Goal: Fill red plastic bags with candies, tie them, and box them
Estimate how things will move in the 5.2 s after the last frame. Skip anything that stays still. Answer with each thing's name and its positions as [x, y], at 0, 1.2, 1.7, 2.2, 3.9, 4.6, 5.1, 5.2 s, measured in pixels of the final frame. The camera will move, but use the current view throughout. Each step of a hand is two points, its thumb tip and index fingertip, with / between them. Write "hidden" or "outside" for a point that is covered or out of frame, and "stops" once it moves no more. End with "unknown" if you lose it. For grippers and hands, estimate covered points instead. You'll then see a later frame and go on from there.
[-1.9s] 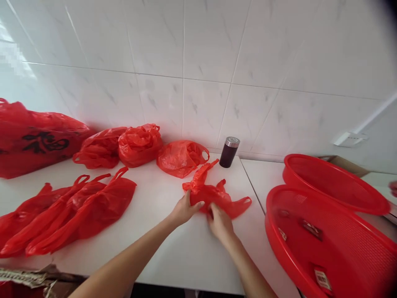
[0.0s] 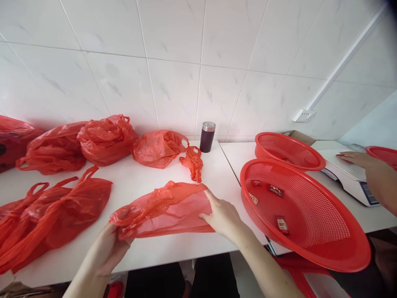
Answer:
red plastic candy bag: [167, 212] [186, 220] [200, 259] hidden [204, 229] [208, 231] stops
red and gold wrapped candy: [253, 199] [253, 199] [253, 199] [250, 187] [199, 213] stops
red candy with white label: [282, 224] [282, 224] [282, 224] [282, 224] [272, 185] hidden hidden hidden
left hand: [133, 213]/[132, 212] [151, 225]/[162, 197] [161, 244]/[169, 225] unknown
right hand: [203, 215]/[203, 187] [218, 235]/[193, 215] [257, 206]/[250, 177] [252, 192]/[250, 185] [266, 187]/[268, 186] unknown

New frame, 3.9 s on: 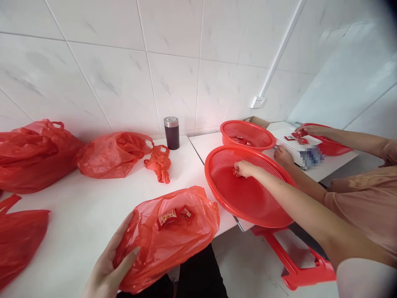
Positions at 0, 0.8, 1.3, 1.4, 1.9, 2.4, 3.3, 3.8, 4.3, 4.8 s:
red plastic candy bag: [167, 236] [169, 238] [168, 236] [169, 237] [159, 242] [154, 236] [125, 221] [114, 193] [61, 256] [99, 217]
red candy with white label: [236, 171] hidden hidden hidden [164, 224] [170, 228] hidden hidden hidden hidden
small red wrapped candy: hidden hidden hidden [216, 174] [154, 231] [146, 241] hidden hidden hidden hidden
left hand: [137, 243]/[130, 217] [136, 240]/[130, 215] [133, 243]/[127, 216] [130, 244]/[122, 218] [118, 248]/[125, 233] [105, 256]/[105, 249] outside/[0, 155] [17, 132]/[34, 131] [90, 145]/[86, 175] [75, 153]/[89, 164]

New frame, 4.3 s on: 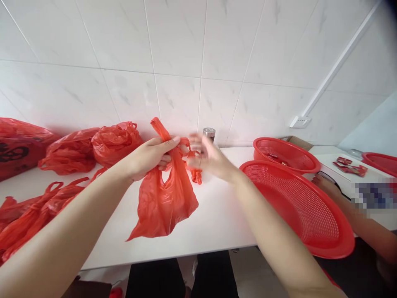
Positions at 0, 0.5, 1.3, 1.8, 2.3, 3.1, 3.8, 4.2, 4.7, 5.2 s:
red plastic candy bag: [164, 199] [166, 189] [174, 193] [182, 198] [185, 201] [181, 206] [182, 197] [182, 198] [181, 198] [186, 201]
left hand: [185, 139]/[178, 157] [163, 143]/[164, 152] [184, 155]/[182, 172] [175, 177]/[182, 178] [167, 189]/[172, 193] [166, 194]/[170, 196] [168, 186]/[170, 187] [170, 186]/[171, 187] [159, 191]/[162, 197] [180, 193]/[182, 188]
right hand: [184, 167]/[184, 145] [182, 204]/[183, 201] [194, 167]/[191, 169] [189, 166]/[179, 165] [202, 170]/[203, 179] [195, 186]/[198, 188] [195, 182]/[198, 181] [197, 181]/[198, 181] [202, 178]/[202, 181] [200, 180]/[203, 183]

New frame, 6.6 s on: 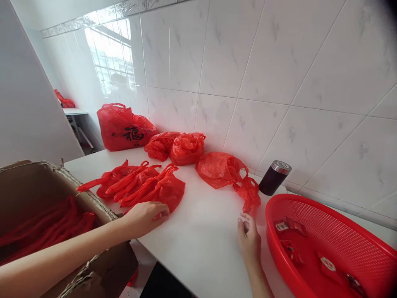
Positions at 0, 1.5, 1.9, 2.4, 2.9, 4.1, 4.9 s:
tied red plastic bag: [113, 177] [146, 202] [193, 237] [192, 239] [200, 230] [29, 245] [73, 254]
left hand: [163, 214]/[164, 219] [153, 200]/[159, 188] [176, 226]/[185, 216] [175, 239]/[161, 255] [199, 222]/[205, 220] [56, 217]/[66, 218] [88, 230]/[87, 233]
right hand: [240, 218]/[241, 217] [205, 207]/[208, 202] [221, 201]/[208, 207] [227, 199]/[226, 216] [209, 208]/[211, 202] [189, 220]/[191, 221] [192, 219]/[196, 221]

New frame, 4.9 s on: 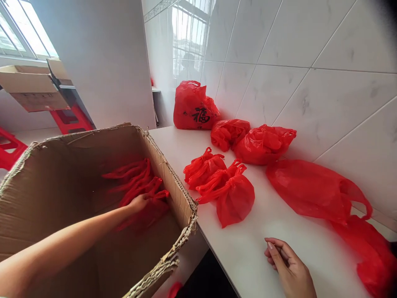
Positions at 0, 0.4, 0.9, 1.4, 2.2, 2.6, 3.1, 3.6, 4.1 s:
tied red plastic bag: [198, 166] [198, 166] [197, 169] [166, 141] [158, 222] [157, 224] [157, 224] hidden hidden
tied red plastic bag: [211, 170] [211, 170] [211, 170] [211, 170] [211, 170] [211, 170] [188, 145] [150, 217] [161, 226]
left hand: [158, 193]/[156, 194] [204, 148]/[200, 147] [206, 159]/[198, 160] [160, 122]/[163, 132] [162, 202]/[160, 200] [191, 148]/[189, 146] [189, 140]/[192, 139] [152, 204]/[153, 213] [167, 222]/[166, 217]

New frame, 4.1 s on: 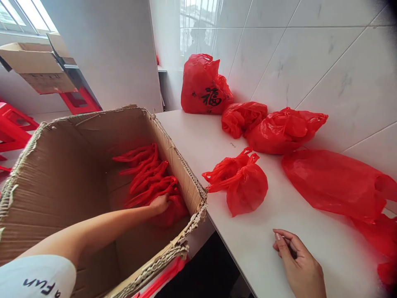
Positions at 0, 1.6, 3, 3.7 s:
tied red plastic bag: [227, 171] [227, 171] [175, 154] [167, 208]

